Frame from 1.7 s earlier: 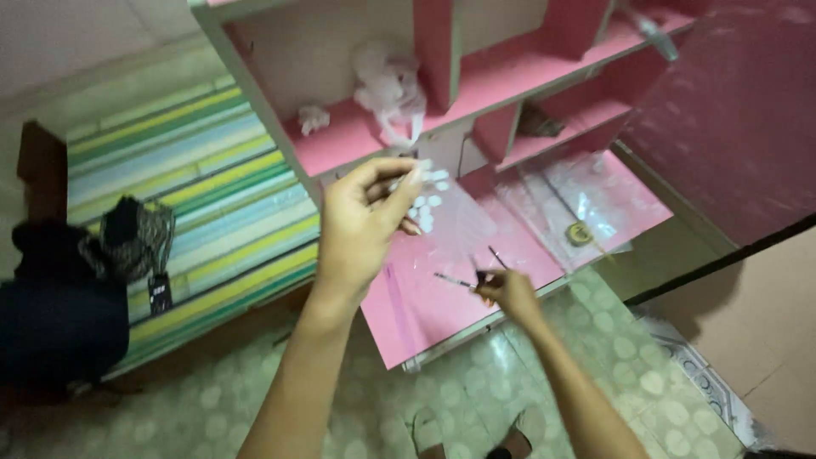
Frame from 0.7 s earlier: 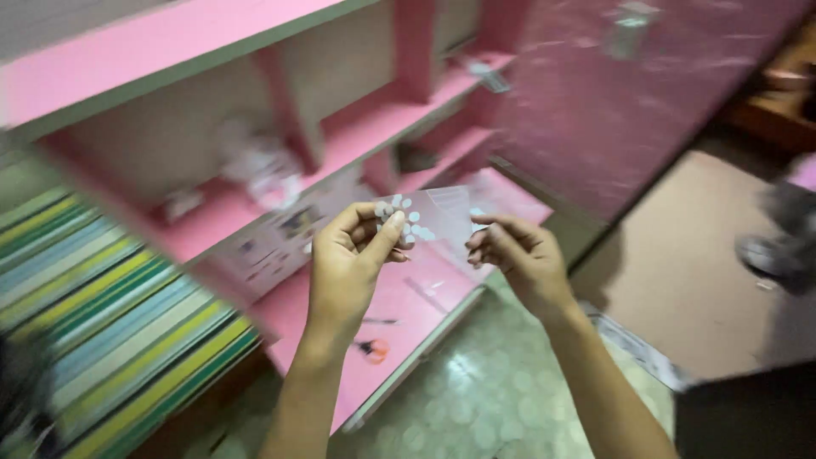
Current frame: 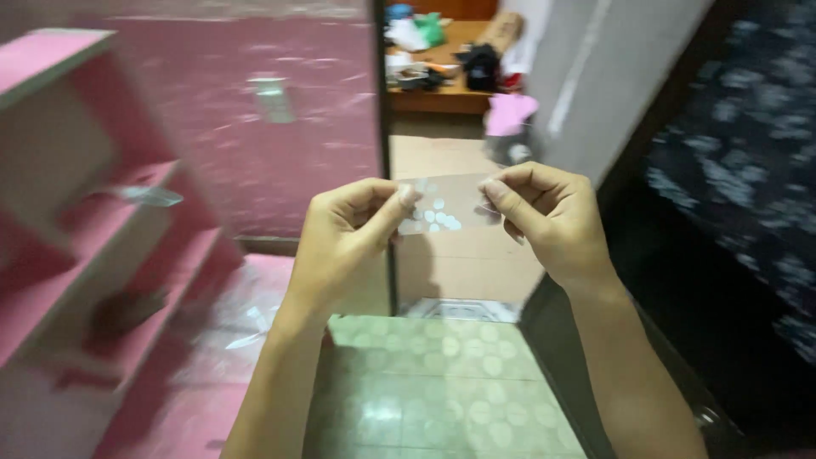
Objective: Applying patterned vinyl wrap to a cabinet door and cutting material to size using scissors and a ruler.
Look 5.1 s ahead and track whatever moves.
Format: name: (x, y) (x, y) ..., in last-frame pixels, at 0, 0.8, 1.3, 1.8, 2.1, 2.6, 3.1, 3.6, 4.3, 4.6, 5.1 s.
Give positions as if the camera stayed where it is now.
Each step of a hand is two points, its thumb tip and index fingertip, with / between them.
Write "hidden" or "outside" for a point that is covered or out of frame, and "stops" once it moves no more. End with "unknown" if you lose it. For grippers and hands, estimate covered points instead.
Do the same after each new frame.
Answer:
short translucent vinyl strip with white dot clusters: (447, 204) (616, 182) (638, 221) (712, 220) (749, 229) (729, 213) (648, 195) (629, 173) (743, 253) (729, 267) (747, 294)
Dettol spray bottle: hidden outside outside outside outside outside (693, 356) (671, 328) outside outside outside
left hand: (410, 199)/(419, 195) (592, 176)/(593, 143) (620, 212)/(618, 203) (688, 212)/(686, 202) (723, 218)/(721, 208) (705, 201)/(705, 195) (633, 181)/(635, 179) (614, 164)/(617, 161) (719, 239)/(721, 243) (709, 257)/(710, 259) (721, 282)/(724, 281)
right hand: (492, 189)/(485, 187) (675, 225)/(671, 208) outside outside outside outside (759, 316)/(760, 330) (724, 286)/(742, 300) outside outside (697, 316)/(750, 308)

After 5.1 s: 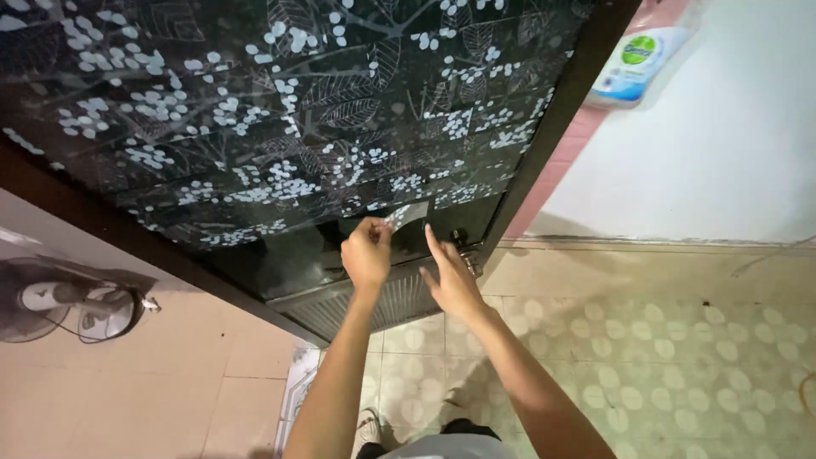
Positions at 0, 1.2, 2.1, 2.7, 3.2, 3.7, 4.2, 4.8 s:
short translucent vinyl strip with white dot clusters: (407, 215) (408, 203) (412, 201) (414, 199) (412, 201) (413, 200) (416, 201) (411, 210)
left hand: (388, 229)/(387, 225) (389, 229)/(386, 226) (402, 264)/(415, 232) (402, 263)/(415, 232) (398, 269)/(410, 234) (401, 270)/(409, 234) (399, 268)/(410, 239) (400, 340)/(399, 312)
right hand: (424, 270)/(427, 226) (423, 248)/(429, 199) (427, 247)/(431, 200) (427, 247)/(433, 200) (427, 246)/(432, 199) (428, 246)/(434, 199) (432, 251)/(442, 205) (476, 317)/(478, 286)

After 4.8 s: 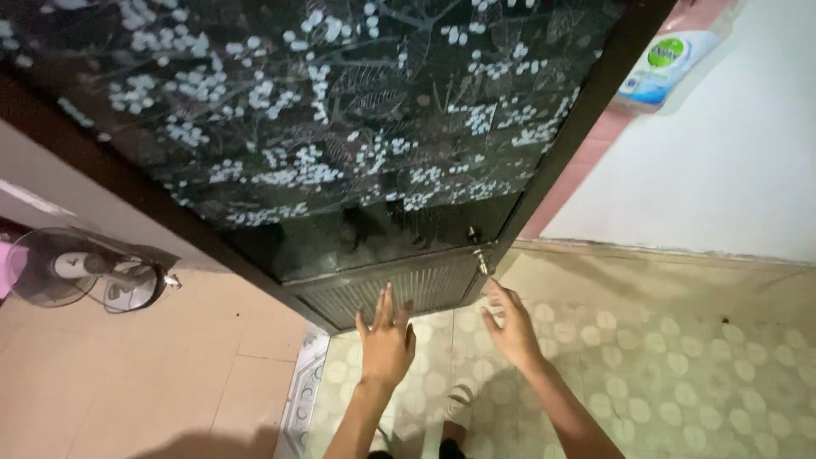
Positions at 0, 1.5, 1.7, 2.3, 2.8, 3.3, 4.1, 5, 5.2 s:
left hand: (408, 329)/(409, 301) outside outside outside outside outside outside unknown
right hand: (484, 312)/(488, 281) (558, 440)/(587, 457) outside outside outside outside outside unknown

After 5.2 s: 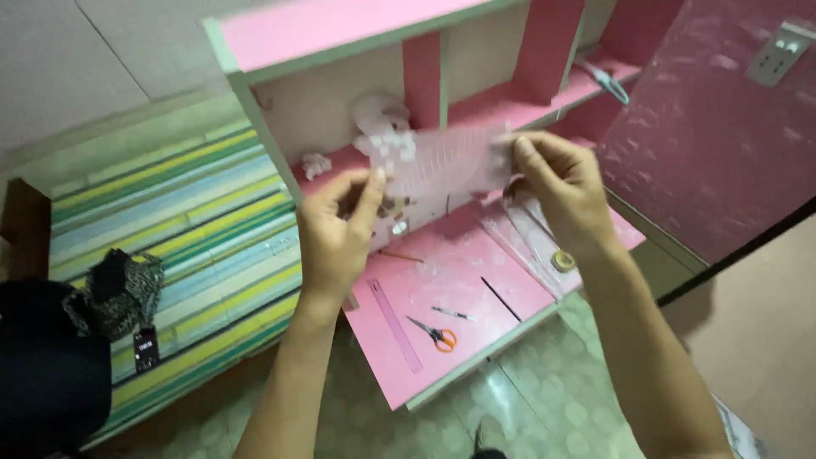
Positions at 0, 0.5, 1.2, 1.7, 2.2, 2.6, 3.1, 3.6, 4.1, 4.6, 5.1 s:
long translucent vinyl strip with leaf pattern: (444, 163) outside outside outside (711, 15) outside outside outside outside outside outside
left hand: (385, 174)/(396, 189) outside outside outside (632, 19)/(646, 14) (812, 177)/(802, 144) outside outside outside outside outside
right hand: (512, 150)/(500, 154) (582, 44)/(610, 16) outside outside (807, 55)/(806, 6) outside outside outside unknown

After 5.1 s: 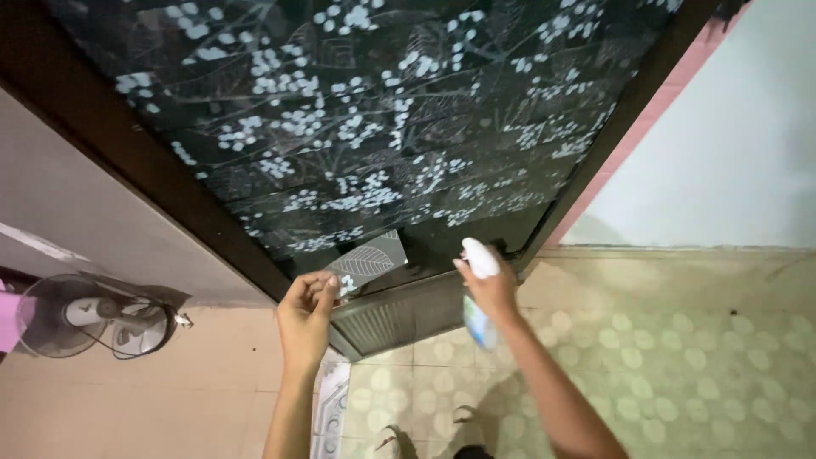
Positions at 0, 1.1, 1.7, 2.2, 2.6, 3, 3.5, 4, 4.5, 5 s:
long translucent vinyl strip with leaf pattern: (369, 261) (363, 271) (290, 302) (333, 292) (381, 273) (415, 251) (408, 243) (413, 233) stops
Dettol spray bottle: (482, 310) (531, 275) (391, 319) (441, 292) (670, 166) (737, 47) (683, 71) stops
left hand: (335, 281)/(333, 275) (331, 289)/(334, 288) (253, 330)/(255, 326) (298, 316)/(298, 313) (349, 292)/(350, 290) (384, 270)/(382, 268) (384, 257)/(382, 256) (389, 245)/(387, 245) (392, 269)/(396, 255) (398, 287)/(416, 251)
right hand: (454, 259)/(470, 251) (541, 218)/(553, 210) (356, 270)/(370, 270) (428, 252)/(441, 242) (807, 59)/outside outside (487, 231)/(490, 220) (438, 273)/(439, 229) (442, 267)/(444, 224) (441, 269)/(437, 226)

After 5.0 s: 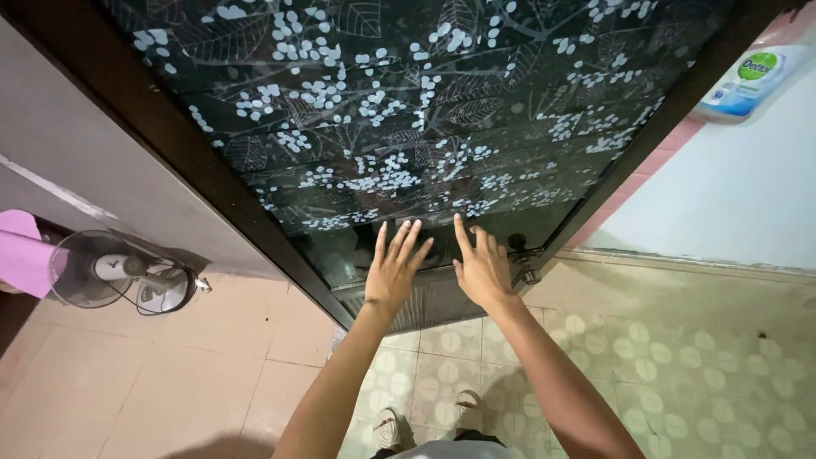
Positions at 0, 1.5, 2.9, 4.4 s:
left hand: (410, 276)/(432, 241) (406, 274)/(422, 243) (398, 281)/(405, 265) (396, 323)/(395, 310)
right hand: (456, 262)/(456, 218) (461, 260)/(461, 216) (450, 272)/(448, 230) (525, 347)/(532, 340)

